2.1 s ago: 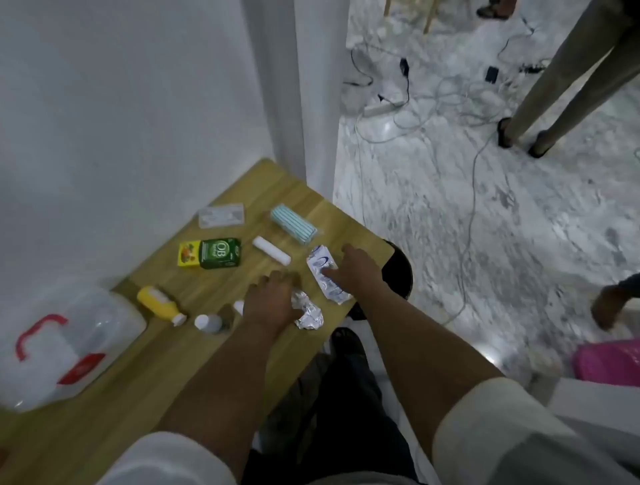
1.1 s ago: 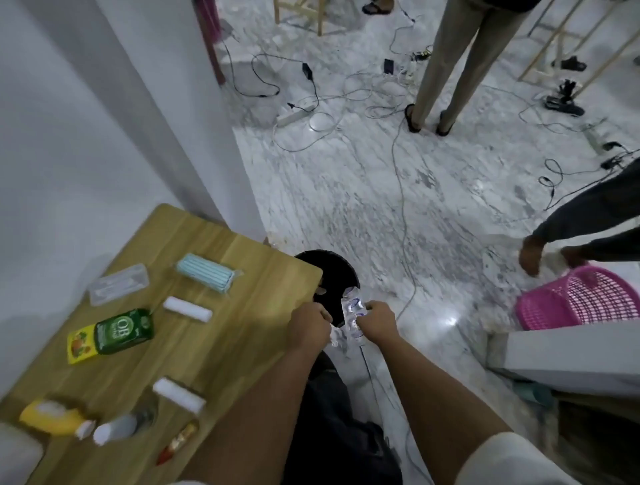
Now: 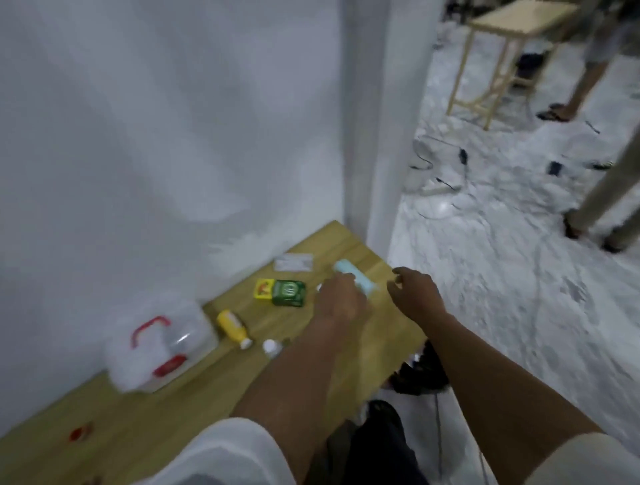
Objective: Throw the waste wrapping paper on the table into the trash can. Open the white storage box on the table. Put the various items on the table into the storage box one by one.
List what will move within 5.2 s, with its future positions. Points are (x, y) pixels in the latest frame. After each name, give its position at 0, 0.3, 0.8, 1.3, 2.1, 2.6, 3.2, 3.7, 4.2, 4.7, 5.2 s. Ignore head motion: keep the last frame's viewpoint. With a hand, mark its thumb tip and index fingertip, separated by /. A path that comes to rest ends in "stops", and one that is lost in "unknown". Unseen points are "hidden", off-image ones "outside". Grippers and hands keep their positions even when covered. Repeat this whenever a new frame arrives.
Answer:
white storage box with clear lid and red handle: (160, 343) (160, 343) (170, 329) (188, 373) (196, 378) (199, 364) (194, 370) stops
green and yellow carton: (280, 292) (280, 292) (280, 292) (280, 292) (280, 292) (280, 292) (280, 292) (234, 297) (209, 380) (198, 394) (202, 394)
left hand: (361, 293)/(354, 285) (195, 295)/(184, 282) (129, 364)/(98, 364) (175, 452)/(128, 433) (197, 450)/(105, 454) (187, 448)/(132, 440) (187, 444)/(132, 437) (187, 447)/(137, 441) (186, 442)/(127, 433) (187, 443)/(127, 433) (188, 439)/(126, 428)
right hand: (389, 286)/(394, 275) (243, 281)/(250, 269) (170, 337)/(190, 309) (198, 412)/(193, 378) (151, 399)/(153, 391) (135, 344)/(171, 302) (254, 292)/(257, 289) (253, 311)/(250, 289) (222, 367)/(207, 366) (211, 391)/(204, 394) (237, 291)/(235, 291)

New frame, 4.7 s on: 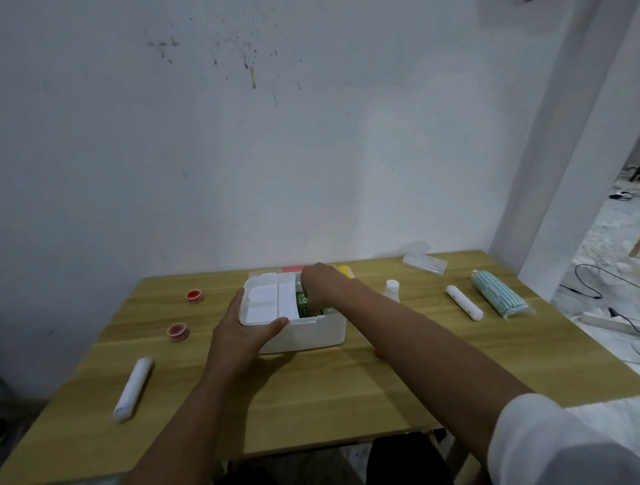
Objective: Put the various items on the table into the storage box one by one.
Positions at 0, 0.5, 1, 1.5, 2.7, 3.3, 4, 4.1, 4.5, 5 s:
clear flat plastic packet: (425, 263) (425, 263) (411, 261) (324, 261) (305, 286) hidden hidden hidden hidden hidden
pack of blue face masks: (499, 293) (499, 293) (499, 293) (499, 293) (499, 293) (490, 292) (325, 291) (319, 299) (307, 308) hidden
right hand: (316, 304)/(315, 296) (380, 229)/(378, 230) (424, 282)/(422, 264) (343, 268)/(335, 251) (305, 293)/(305, 275) (480, 280)/(497, 286) (348, 292)/(337, 275) (340, 302)/(331, 283) (320, 312)/(320, 300) (350, 257)/(349, 255)

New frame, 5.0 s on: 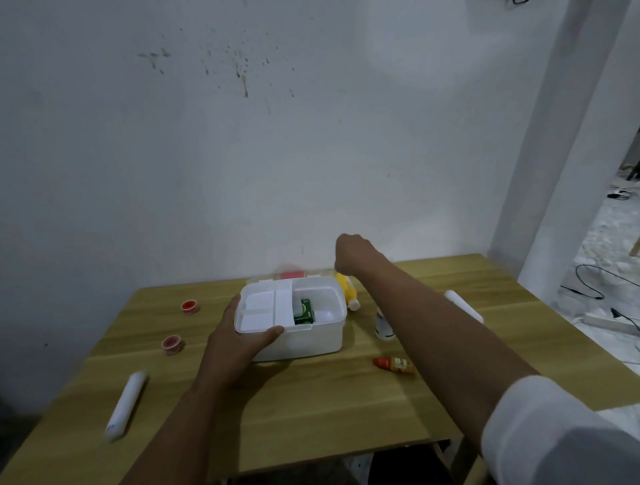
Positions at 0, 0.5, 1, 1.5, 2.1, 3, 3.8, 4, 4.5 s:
yellow bottle with white cap: (347, 290) (337, 277) (321, 254) (327, 301) (323, 295) stops
white labelled bottle: (383, 326) (383, 326) (383, 326) (383, 326) (370, 277) (330, 304) stops
white gauze roll: (464, 305) (464, 305) (464, 305) (464, 305) (464, 305) (464, 305) (455, 327) (436, 340) (376, 282)
white gauze roll: (420, 343) (420, 343) (420, 343) (420, 343) (420, 343) (420, 343) (420, 343) (420, 343) (367, 286)
right hand: (347, 264)/(345, 262) (352, 290)/(351, 288) (331, 229)/(327, 223) (332, 277)/(325, 259) (371, 256)/(373, 248) (322, 298)/(326, 278) (459, 331)/(453, 317) (417, 331)/(428, 326) (359, 279)/(366, 256)

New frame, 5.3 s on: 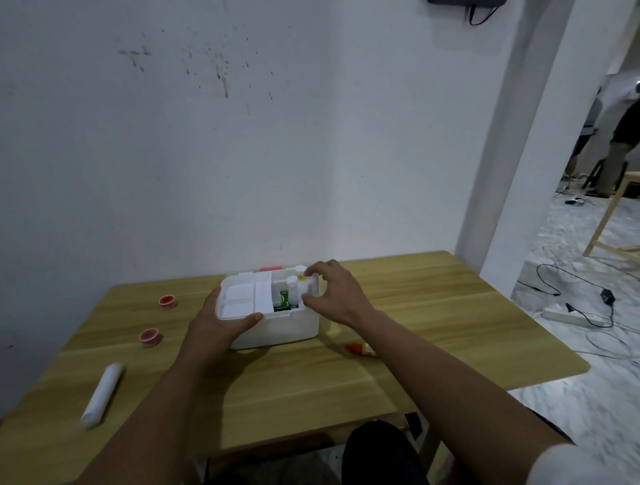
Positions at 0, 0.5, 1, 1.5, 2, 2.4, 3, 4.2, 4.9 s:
small orange bottle with red cap: (360, 349) (360, 349) (318, 261) (289, 297) (291, 302) stops
red tape roll: (167, 301) (167, 301) (167, 301) (167, 301) (167, 301) (167, 301) (167, 301) (175, 290) (244, 297)
left hand: (260, 317)/(225, 284) (261, 317)/(227, 286) (261, 318)/(229, 284) (261, 317)/(224, 284) (261, 317)/(225, 284) (260, 315)/(225, 284) (180, 311)/(162, 300) (182, 289)/(174, 288) (245, 301)/(238, 302)
right hand: (305, 297)/(306, 276) (351, 327)/(356, 319) (313, 263)/(312, 254) (290, 300)/(287, 291) (288, 306)/(289, 295) (291, 252)/(293, 255) (295, 313)/(296, 270) (294, 312)/(302, 266) (293, 313)/(301, 270)

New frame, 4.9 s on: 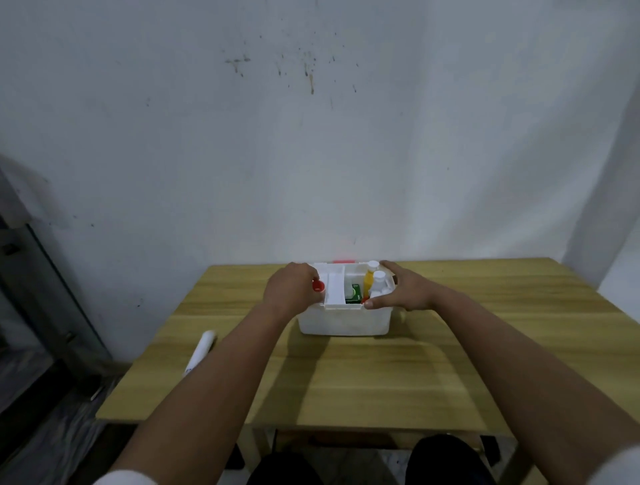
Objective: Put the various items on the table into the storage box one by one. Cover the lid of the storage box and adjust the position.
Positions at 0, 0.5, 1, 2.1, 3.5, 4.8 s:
white storage box with clear lid and red handle: (346, 299) (345, 298) (344, 299) (343, 300) (345, 305) (366, 259)
long white gauze roll: (200, 352) (205, 353) (209, 354) (333, 294) hidden hidden
left hand: (319, 291)/(312, 291) (293, 272)/(288, 265) (216, 337)/(204, 341) (307, 253)/(299, 276) (319, 286)/(302, 266) (358, 275)/(339, 236)
right hand: (365, 308)/(375, 265) (367, 306)/(374, 267) (371, 305)/(376, 267) (385, 250)/(384, 276) (364, 288)/(383, 269) (376, 273)/(391, 232)

